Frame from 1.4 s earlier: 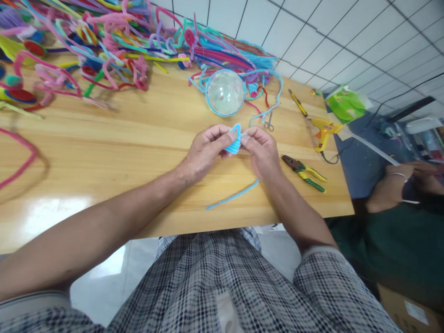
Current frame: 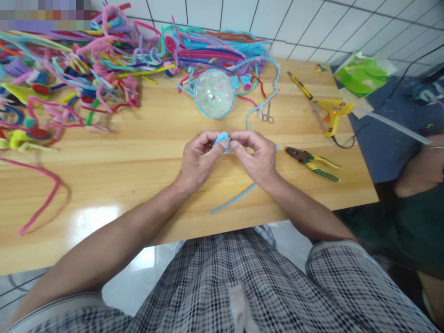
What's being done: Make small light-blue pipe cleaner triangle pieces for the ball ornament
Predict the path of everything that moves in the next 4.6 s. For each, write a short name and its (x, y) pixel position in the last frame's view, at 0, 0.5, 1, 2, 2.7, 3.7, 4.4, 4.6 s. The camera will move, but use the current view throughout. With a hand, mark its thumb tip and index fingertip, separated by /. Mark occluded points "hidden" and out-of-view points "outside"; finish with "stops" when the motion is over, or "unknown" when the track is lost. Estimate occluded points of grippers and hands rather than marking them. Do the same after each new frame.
light-blue pipe cleaner triangle: (223, 142) (225, 140) (228, 143) (228, 143) (226, 143) (234, 143) stops
left hand: (233, 141)/(224, 143) (233, 141)/(225, 141) (232, 141)/(227, 142) (233, 145)/(228, 143) (232, 140)/(220, 140) (239, 151)/(228, 138) stops
right hand: (227, 141)/(226, 141) (224, 144)/(227, 137) (227, 141)/(232, 129) (228, 143)/(223, 135) (228, 142)/(226, 135) (227, 137)/(230, 136) stops

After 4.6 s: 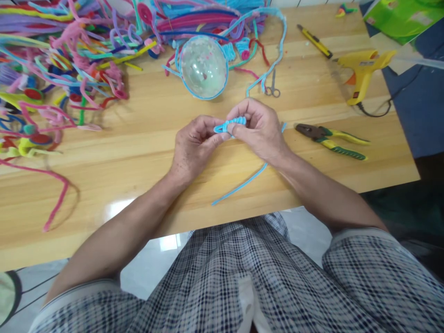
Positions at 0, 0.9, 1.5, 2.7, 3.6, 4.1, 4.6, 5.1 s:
light-blue pipe cleaner triangle: (230, 125) (232, 127) (231, 120) (226, 131) stops
left hand: (234, 136)/(221, 128) (227, 128)/(219, 133) (224, 122)/(220, 130) (229, 127)/(220, 137) (229, 126)/(221, 137) (228, 126)/(220, 137) (226, 128)/(223, 135) (224, 134)/(225, 138)
right hand: (218, 124)/(227, 122) (215, 127)/(226, 125) (221, 116)/(229, 113) (217, 121)/(229, 124) (221, 117)/(230, 125) (220, 124)/(229, 126) (223, 129)/(226, 126) (226, 134)/(227, 131)

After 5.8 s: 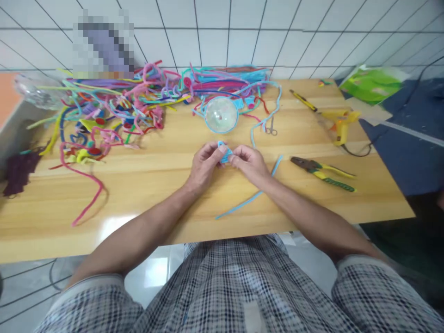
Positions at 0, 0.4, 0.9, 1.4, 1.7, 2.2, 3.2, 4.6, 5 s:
light-blue pipe cleaner triangle: (225, 154) (224, 154) (229, 164) stops
short light-blue pipe cleaner: (255, 128) (255, 128) (255, 128) (255, 128) (255, 128) (255, 128) (263, 98) (219, 134) (221, 138)
left hand: (227, 144)/(225, 147) (227, 139)/(220, 151) (242, 170)/(238, 158) (237, 165)/(234, 150) (230, 151)/(229, 151) (240, 162)/(238, 164) (227, 155)/(226, 164) (221, 132)/(219, 148) (224, 135)/(222, 151)
right hand: (224, 152)/(235, 159) (224, 149)/(239, 160) (249, 134)/(253, 137) (237, 143)/(245, 151) (271, 114)/(276, 131) (276, 154)/(279, 156) (277, 97)/(278, 100) (223, 121)/(227, 122) (283, 83)/(287, 98)

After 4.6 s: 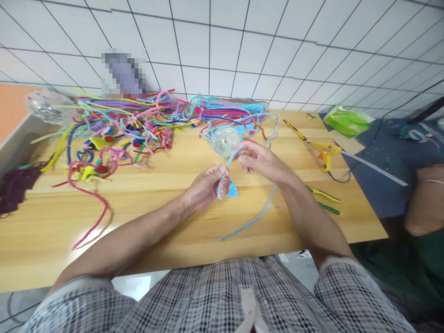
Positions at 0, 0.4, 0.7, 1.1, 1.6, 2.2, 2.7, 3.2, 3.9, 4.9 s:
short light-blue pipe cleaner: (228, 166) (229, 170) (231, 169) (234, 170) (235, 164) (249, 163) (260, 164) (246, 168) (258, 144) (321, 143)
left hand: (231, 168)/(226, 177) (233, 169)/(228, 179) (232, 170)/(230, 180) (237, 175)/(231, 185) (232, 171)/(228, 184) (239, 180)/(230, 187) (244, 199)/(230, 204) (269, 176)/(253, 157) (256, 139)/(243, 149) (180, 107)/(173, 125)
right hand: (233, 157)/(233, 154) (280, 127)/(282, 137) (250, 153)/(249, 152) (239, 148)/(236, 160) (236, 150)/(230, 163) (262, 133)/(250, 147) (264, 127)/(258, 146) (274, 134)/(251, 146) (289, 109)/(270, 129) (342, 92)/(332, 114)

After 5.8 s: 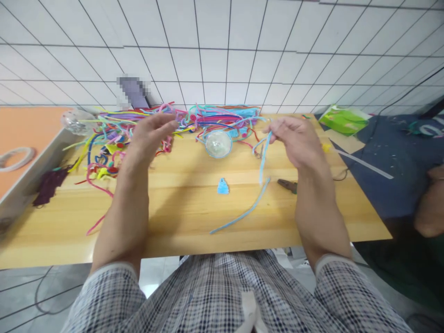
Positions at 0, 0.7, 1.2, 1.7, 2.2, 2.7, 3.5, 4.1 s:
light-blue pipe cleaner triangle: (223, 187) (223, 187) (223, 187) (223, 187) (223, 187) (224, 184) (234, 181) (234, 178)
short light-blue pipe cleaner: (264, 155) (233, 164) (246, 148) (254, 131) (254, 144) (248, 161) stops
right hand: (266, 117)/(269, 134) (235, 136)/(236, 148) (250, 121)/(249, 132) (236, 132)/(237, 146) (233, 149)/(238, 159) (236, 161)/(239, 172) (236, 162)/(238, 173) (238, 164)/(241, 176)

